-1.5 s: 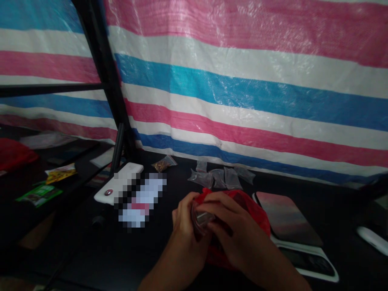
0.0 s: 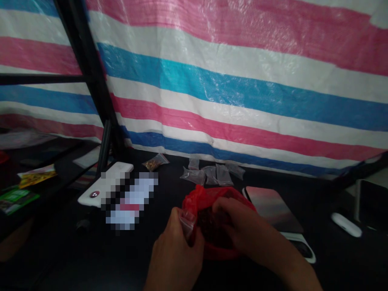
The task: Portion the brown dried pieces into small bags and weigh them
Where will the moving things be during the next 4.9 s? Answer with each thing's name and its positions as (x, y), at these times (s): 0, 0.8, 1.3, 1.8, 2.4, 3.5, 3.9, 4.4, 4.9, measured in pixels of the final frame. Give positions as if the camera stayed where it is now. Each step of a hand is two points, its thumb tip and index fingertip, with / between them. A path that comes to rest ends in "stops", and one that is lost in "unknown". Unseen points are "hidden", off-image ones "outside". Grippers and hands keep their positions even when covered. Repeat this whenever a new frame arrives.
small clear zip bag: (187, 224) (175, 215) (186, 219) (184, 217) (172, 212) (185, 217) (180, 215) (178, 215) (294, 206)
small clear plastic cup: (219, 217) (203, 210) (198, 212) (207, 203) (202, 211) (198, 209) (211, 204) stops
red plastic bag of brown dried pieces: (217, 222) (213, 218) stops
left hand: (194, 227)/(191, 223) (189, 213)/(185, 211) (192, 214)/(194, 211) (190, 209)/(188, 212) (187, 209)/(180, 211) (189, 212)/(192, 209) (189, 207)/(184, 208) (183, 217)/(174, 199) (193, 226)/(187, 207)
right hand: (229, 224)/(212, 220) (217, 218)/(202, 208) (204, 215)/(187, 211) (214, 210)/(200, 202) (213, 214)/(200, 205) (204, 214)/(184, 205) (214, 213)/(201, 198) (191, 221)/(186, 230) (290, 184)/(285, 176)

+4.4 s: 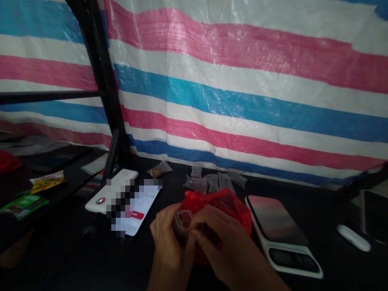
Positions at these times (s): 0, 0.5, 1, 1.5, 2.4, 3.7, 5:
small clear zip bag: (182, 223) (295, 215) (283, 218) (283, 218) (287, 212) (236, 219) (274, 218)
left hand: (187, 225)/(179, 207) (197, 234)/(191, 214) (195, 232)/(193, 215) (193, 230)/(193, 216) (190, 228)/(194, 217) (183, 226)/(187, 213) (257, 238)/(265, 237)
right hand: (195, 229)/(190, 237) (291, 194)/(285, 186) (300, 190)/(289, 182) (292, 199)/(284, 192) (278, 214)/(271, 199) (230, 220)/(218, 203) (289, 199)/(277, 186)

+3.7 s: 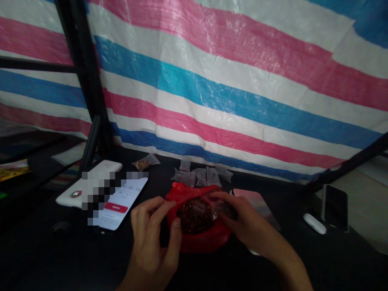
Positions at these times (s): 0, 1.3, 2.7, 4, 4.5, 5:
small clear zip bag: (222, 210) (255, 209) (255, 209) (255, 209) (255, 205) (251, 196)
left hand: (170, 218)/(175, 204) (241, 227)/(248, 225) (227, 194)/(227, 194) (228, 245)/(239, 242) unknown
right hand: (217, 211)/(206, 196) (270, 191)/(261, 180) (298, 196)/(286, 186) (265, 202)/(260, 191) (253, 209)/(249, 193) (247, 192)/(246, 187)

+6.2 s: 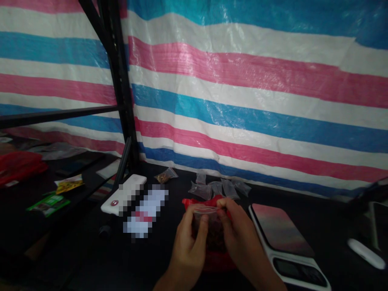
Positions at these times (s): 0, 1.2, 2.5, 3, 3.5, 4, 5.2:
small clear zip bag: (208, 220) (179, 169) (181, 182) stops
small clear zip bag: (201, 191) (201, 191) (205, 188) (205, 211) (211, 207) (188, 229) (187, 212)
left hand: (205, 213)/(208, 213) (178, 227)/(191, 213) (197, 220)/(199, 207) (202, 214)/(204, 209) (184, 214)/(185, 211) (189, 222)/(191, 214) (201, 218)/(198, 204)
right hand: (218, 208)/(214, 215) (184, 158)/(182, 159) (211, 190)/(202, 188) (217, 214)/(211, 200) (227, 200)/(226, 205) (214, 215)/(208, 221) (217, 228)/(211, 221)

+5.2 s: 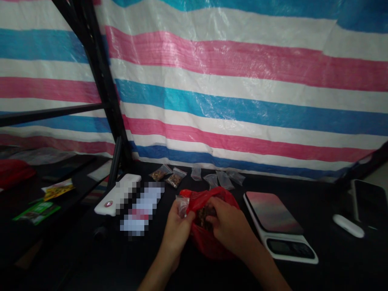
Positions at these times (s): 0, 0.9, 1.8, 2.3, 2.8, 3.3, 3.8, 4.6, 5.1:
small clear zip bag: (182, 206) (181, 210) (198, 219) (197, 220) (204, 237) (200, 235) (194, 227) stops
small clear plastic cup: (207, 214) (213, 212) (204, 214) (203, 217) (220, 220) (224, 223) (215, 220) (204, 214) (199, 221)
red plastic bag of brown dried pieces: (211, 222) (215, 226) (215, 226) (215, 226) (215, 226) (218, 222) (219, 220) (219, 224) (219, 224)
left hand: (196, 210)/(193, 197) (185, 208)/(178, 195) (198, 221)/(200, 203) (196, 223)/(200, 213) (196, 231)/(196, 234) (200, 234)/(204, 231) (203, 227)/(199, 224) (197, 220)/(201, 214) (196, 227)/(200, 216)
right hand: (212, 217)/(207, 212) (215, 220)/(209, 210) (213, 219)/(196, 209) (200, 222)/(195, 217) (231, 225)/(215, 219) (237, 231)/(218, 223) (219, 227)/(212, 219) (213, 221)/(198, 208) (207, 227)/(194, 222)

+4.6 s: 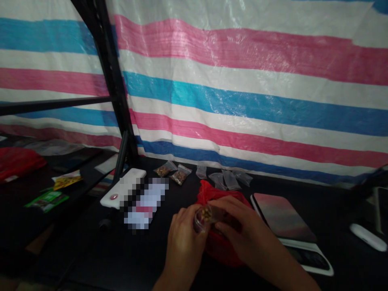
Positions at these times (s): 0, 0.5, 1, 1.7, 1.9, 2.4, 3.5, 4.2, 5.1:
small clear zip bag: (201, 221) (200, 224) (198, 220) (198, 202) (198, 200) (193, 212) (190, 211) (197, 219) (214, 250)
small clear plastic cup: (210, 213) (205, 220) (217, 211) (229, 216) (227, 211) (223, 217) (221, 211) (205, 215) (232, 223)
red plastic bag of brown dried pieces: (226, 224) (226, 224) (226, 224) (228, 227) (228, 227) (224, 230) (223, 227) (223, 227) (218, 221)
left hand: (202, 219)/(206, 213) (200, 226)/(205, 215) (202, 217)/(199, 215) (209, 210)/(200, 200) (208, 204)/(203, 200) (208, 211)/(200, 208) (201, 204)/(199, 203) (204, 218)/(204, 214) (217, 241)/(212, 246)
right hand: (220, 221)/(204, 206) (213, 227)/(199, 221) (222, 212)/(215, 213) (241, 222)/(224, 212) (237, 217)/(225, 206) (233, 225)/(222, 215) (228, 216)/(219, 204) (215, 218)/(196, 205) (242, 228)/(225, 222)

